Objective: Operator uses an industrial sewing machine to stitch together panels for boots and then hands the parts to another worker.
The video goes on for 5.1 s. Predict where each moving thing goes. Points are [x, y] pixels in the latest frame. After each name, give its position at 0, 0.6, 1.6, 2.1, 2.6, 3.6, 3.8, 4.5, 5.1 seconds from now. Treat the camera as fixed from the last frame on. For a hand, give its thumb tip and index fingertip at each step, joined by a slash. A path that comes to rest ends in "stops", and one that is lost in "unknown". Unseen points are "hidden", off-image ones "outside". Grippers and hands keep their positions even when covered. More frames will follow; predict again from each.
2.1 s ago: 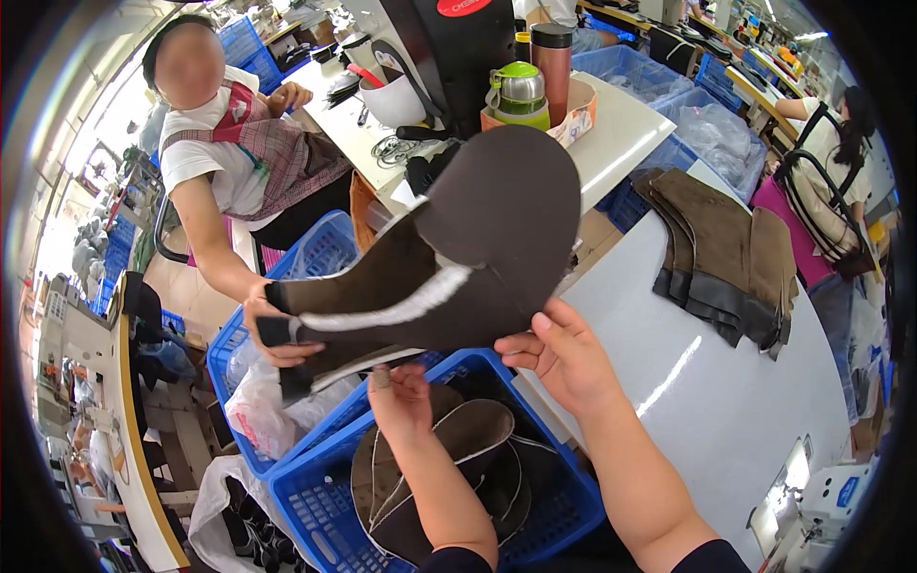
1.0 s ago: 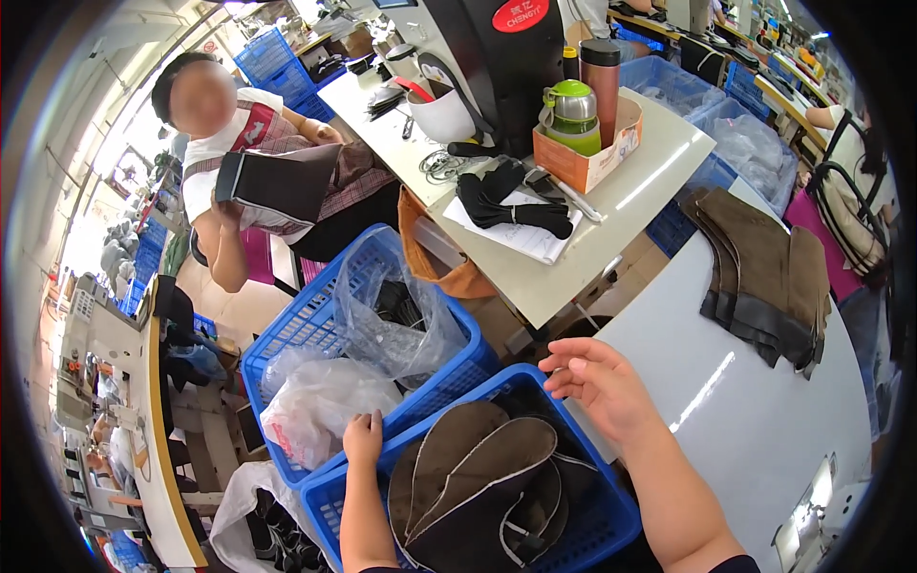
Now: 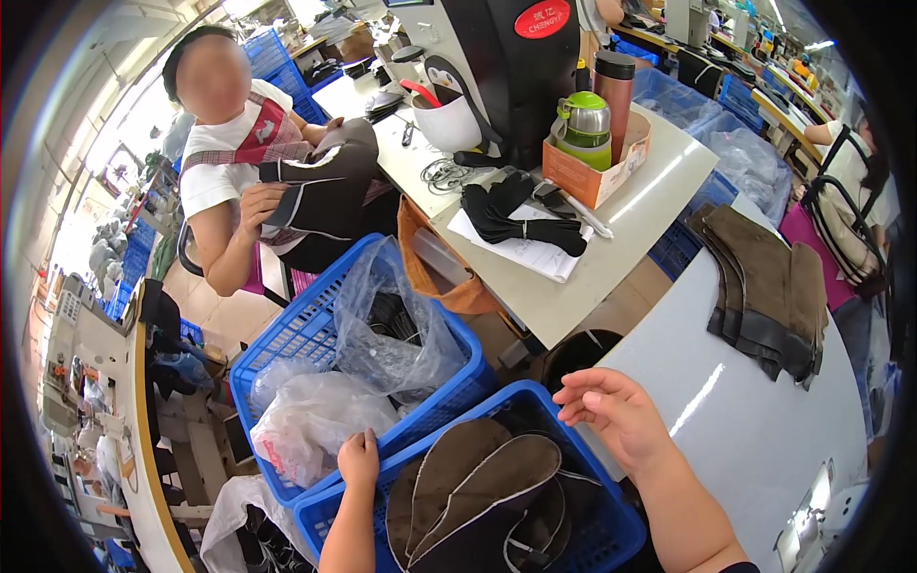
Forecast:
right hand: [588, 396]/[566, 379] [588, 396]/[567, 379] [589, 397]/[567, 380] [588, 396]/[566, 380] [587, 397]/[565, 381] [586, 398]/[565, 381] [587, 398]/[565, 381] [583, 399]/[561, 383] [562, 397]/[544, 384]

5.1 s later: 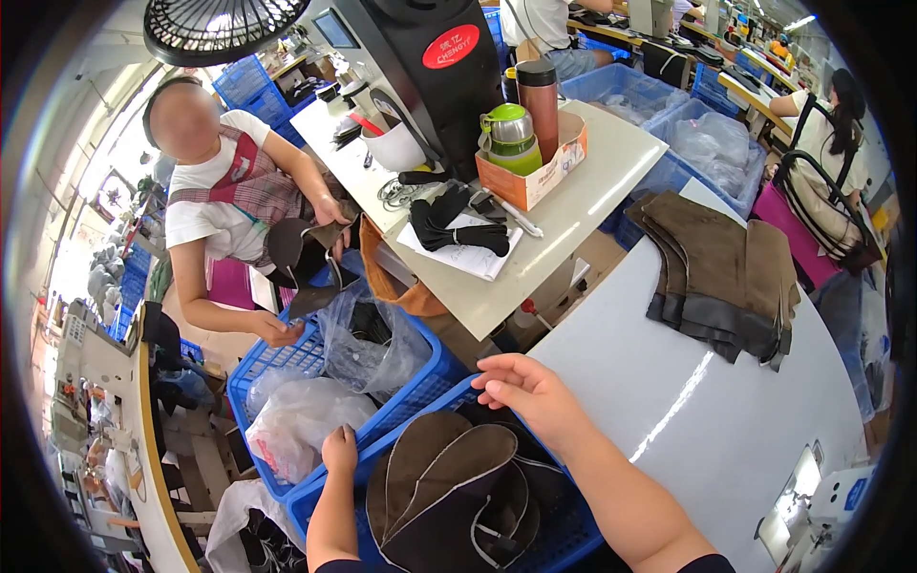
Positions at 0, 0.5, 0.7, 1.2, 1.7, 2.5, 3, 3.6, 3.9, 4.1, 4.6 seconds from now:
left hand: [346, 427]/[345, 437] [306, 315]/[316, 322] [296, 282]/[306, 297] [317, 251]/[290, 275] [376, 352]/[354, 340] [363, 415]/[362, 416] [364, 416]/[365, 427] stops
right hand: [490, 382]/[477, 372] [484, 380]/[468, 372] [478, 382]/[463, 375] [476, 384]/[461, 375] [476, 383]/[466, 390] [483, 388]/[472, 390] [490, 395]/[479, 394] [487, 402]/[479, 400] stops

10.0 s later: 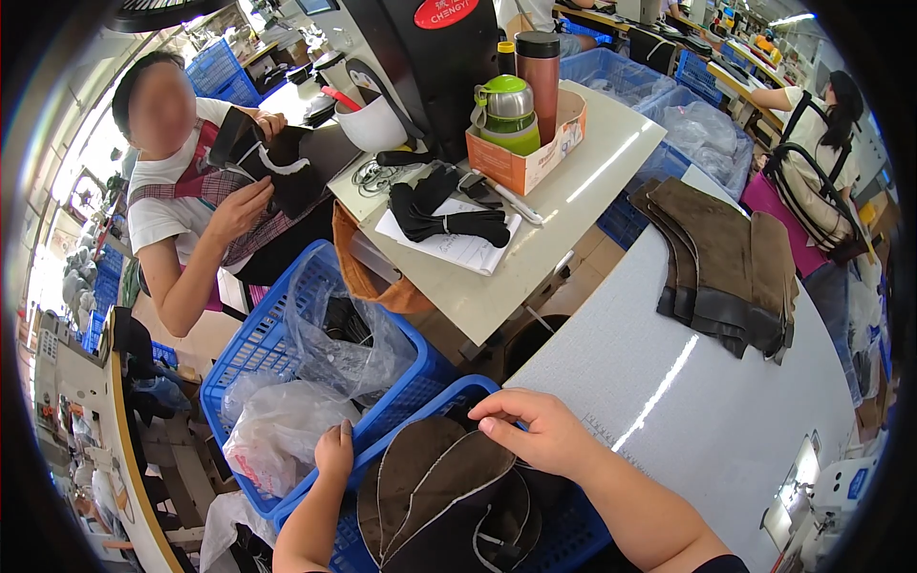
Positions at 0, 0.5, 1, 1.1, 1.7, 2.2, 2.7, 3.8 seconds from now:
dark brown boot upper with white fleece edge: [287, 160] [287, 160] [287, 160] [287, 160] [287, 160] [287, 160] [287, 160] [348, 347]
right hand: [485, 424]/[477, 417] [483, 426]/[477, 417] [482, 425]/[476, 418] [483, 425]/[477, 416] [484, 425]/[477, 418] [485, 425]/[479, 417] [483, 426]/[477, 418] [481, 422]/[485, 347]

